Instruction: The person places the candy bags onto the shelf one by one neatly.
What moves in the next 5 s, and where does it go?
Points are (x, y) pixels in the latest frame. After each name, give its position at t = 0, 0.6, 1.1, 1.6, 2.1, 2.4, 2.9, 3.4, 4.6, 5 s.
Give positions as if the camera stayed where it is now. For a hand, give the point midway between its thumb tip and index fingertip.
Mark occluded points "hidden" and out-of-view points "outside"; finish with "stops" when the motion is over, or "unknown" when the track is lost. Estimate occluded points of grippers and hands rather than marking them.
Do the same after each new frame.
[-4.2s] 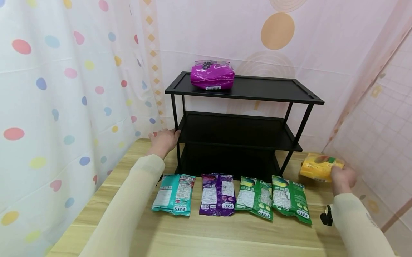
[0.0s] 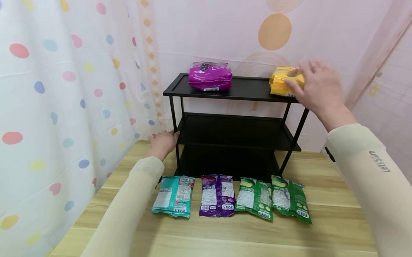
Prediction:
yellow mango candy bag: (288, 81) (286, 80) (286, 80) (278, 79) (270, 78) (268, 78) (264, 77) stops
right hand: (284, 73) (272, 85) (274, 90) (264, 93) (255, 92) unknown

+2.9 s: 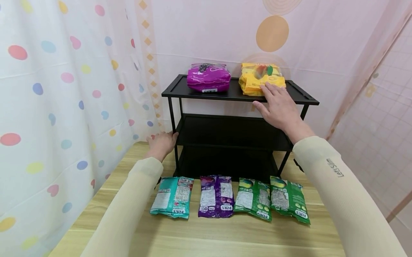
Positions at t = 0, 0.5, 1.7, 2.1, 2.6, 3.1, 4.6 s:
right hand: (248, 95) (254, 95) (252, 98) (255, 98) (264, 96) (282, 95) (303, 140)

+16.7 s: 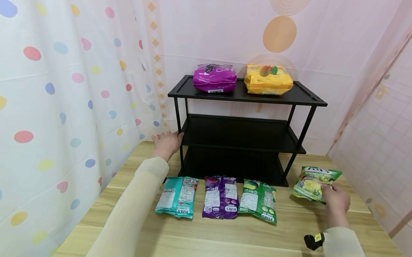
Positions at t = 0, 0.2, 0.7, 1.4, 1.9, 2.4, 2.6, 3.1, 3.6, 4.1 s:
green Fox's candy bag: (315, 184) (323, 179) (344, 164) (314, 158) (293, 156) (276, 146) (273, 141) (265, 140) stops
right hand: (319, 182) (323, 179) (337, 169) (312, 162) (290, 159) (275, 148) (272, 142) (268, 133) (257, 140) (250, 150)

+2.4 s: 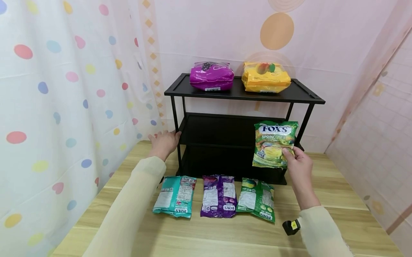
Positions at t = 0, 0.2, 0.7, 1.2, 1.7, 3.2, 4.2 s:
green Fox's candy bag: (274, 145) (270, 140) (263, 138) (258, 139) (260, 138) (260, 133) (258, 132)
right hand: (273, 146) (270, 140) (265, 131) (255, 139) (248, 148) (246, 150) (242, 149)

